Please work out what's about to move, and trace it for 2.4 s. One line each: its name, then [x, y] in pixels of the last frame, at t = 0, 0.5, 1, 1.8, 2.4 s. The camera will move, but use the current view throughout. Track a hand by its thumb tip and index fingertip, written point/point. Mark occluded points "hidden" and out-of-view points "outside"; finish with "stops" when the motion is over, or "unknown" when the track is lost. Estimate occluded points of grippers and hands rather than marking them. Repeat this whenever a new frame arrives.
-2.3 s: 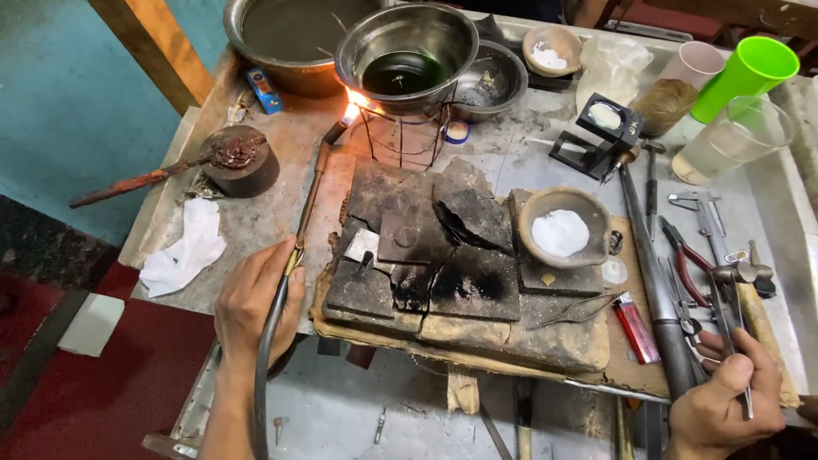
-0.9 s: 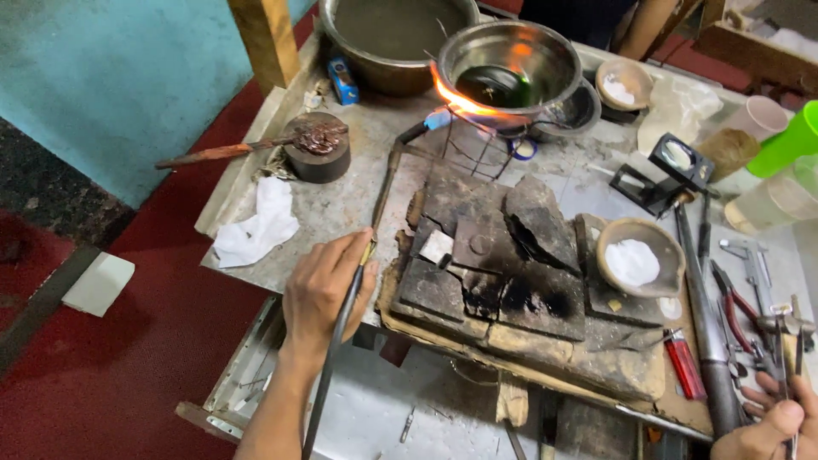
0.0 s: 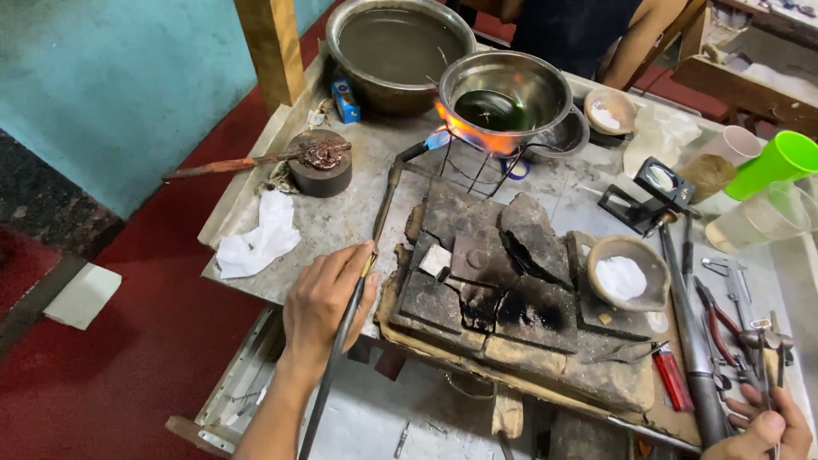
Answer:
long metal tweezers: [772, 390] [713, 326] [498, 97] [711, 360] [761, 422]
right hand: [776, 409]/[781, 392] [640, 284]/[652, 246] [489, 244]/[490, 138] outside/[619, 432] [746, 427]/[767, 405]

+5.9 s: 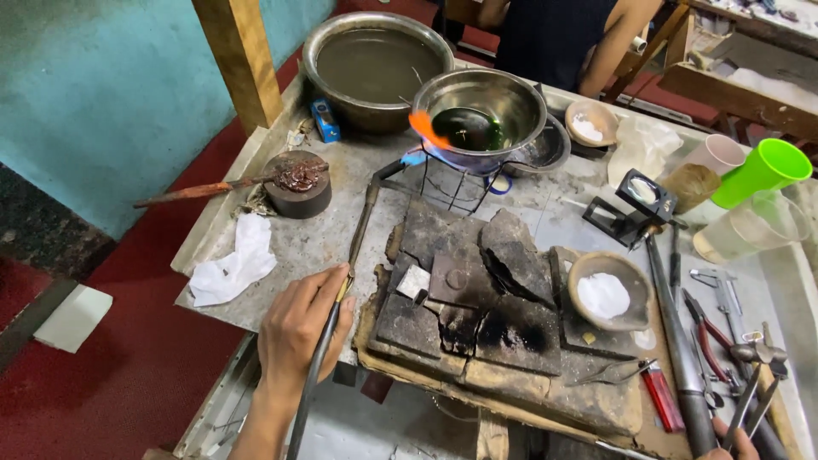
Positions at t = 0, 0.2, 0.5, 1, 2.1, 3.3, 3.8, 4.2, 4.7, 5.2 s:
long metal tweezers: hidden [748, 418] [749, 415] [741, 429] [718, 373] stops
left hand: [349, 299]/[344, 266] [348, 302]/[343, 269] [348, 299]/[345, 268] [348, 302]/[344, 269] [342, 302]/[338, 270] [341, 290]/[342, 262] [328, 292]/[326, 266] unknown

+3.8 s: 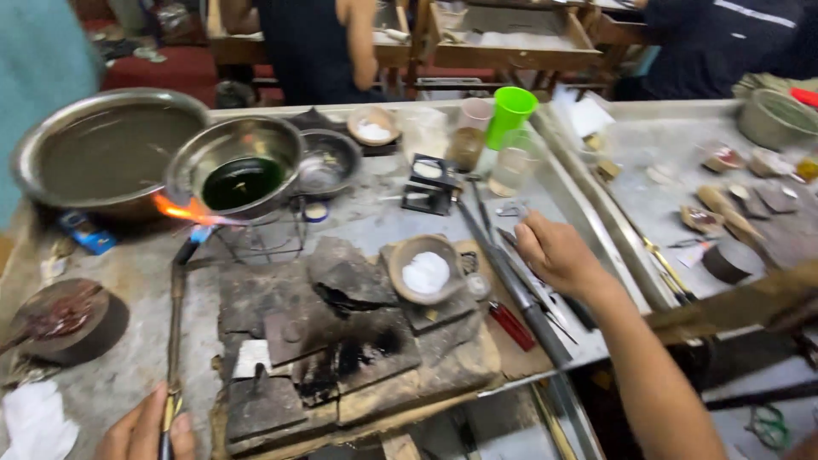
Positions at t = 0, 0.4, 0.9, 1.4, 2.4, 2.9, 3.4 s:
right hand: [518, 231]/[533, 243] [565, 301]/[565, 295] [565, 297]/[569, 296] [573, 285]/[579, 289] [579, 283]/[583, 290] unknown

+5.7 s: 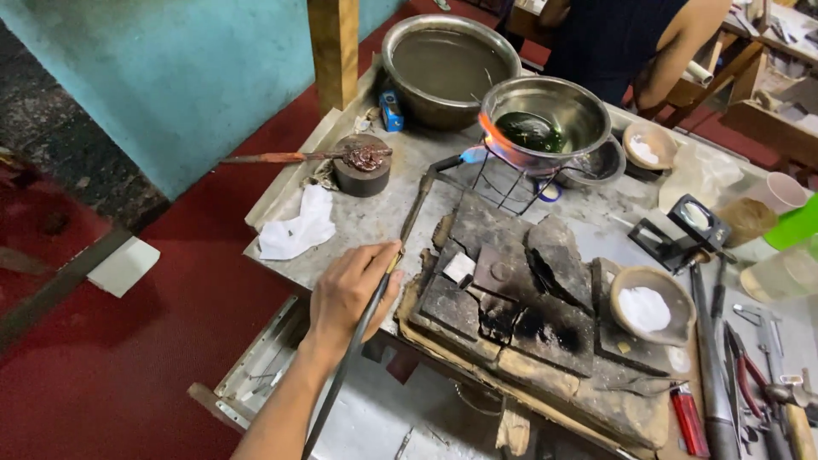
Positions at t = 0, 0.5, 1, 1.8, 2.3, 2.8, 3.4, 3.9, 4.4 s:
left hand: [398, 272]/[397, 250] [396, 271]/[396, 250] [400, 271]/[399, 244] [397, 276]/[396, 244] [398, 272]/[397, 240] [398, 270]/[398, 243] [392, 275]/[394, 247] [388, 270]/[391, 244] [379, 271]/[379, 241]

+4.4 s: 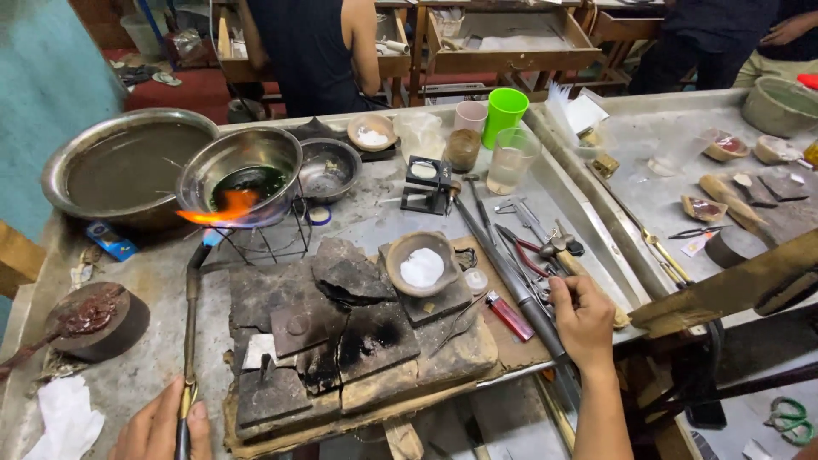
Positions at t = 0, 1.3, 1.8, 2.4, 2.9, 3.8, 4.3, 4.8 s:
right hand: [555, 283]/[555, 291] [568, 271]/[574, 277] [561, 284]/[565, 281] [524, 353]/[518, 340] [515, 336]/[506, 321] [580, 285]/[580, 296] [584, 282]/[583, 286] [587, 282]/[587, 283]

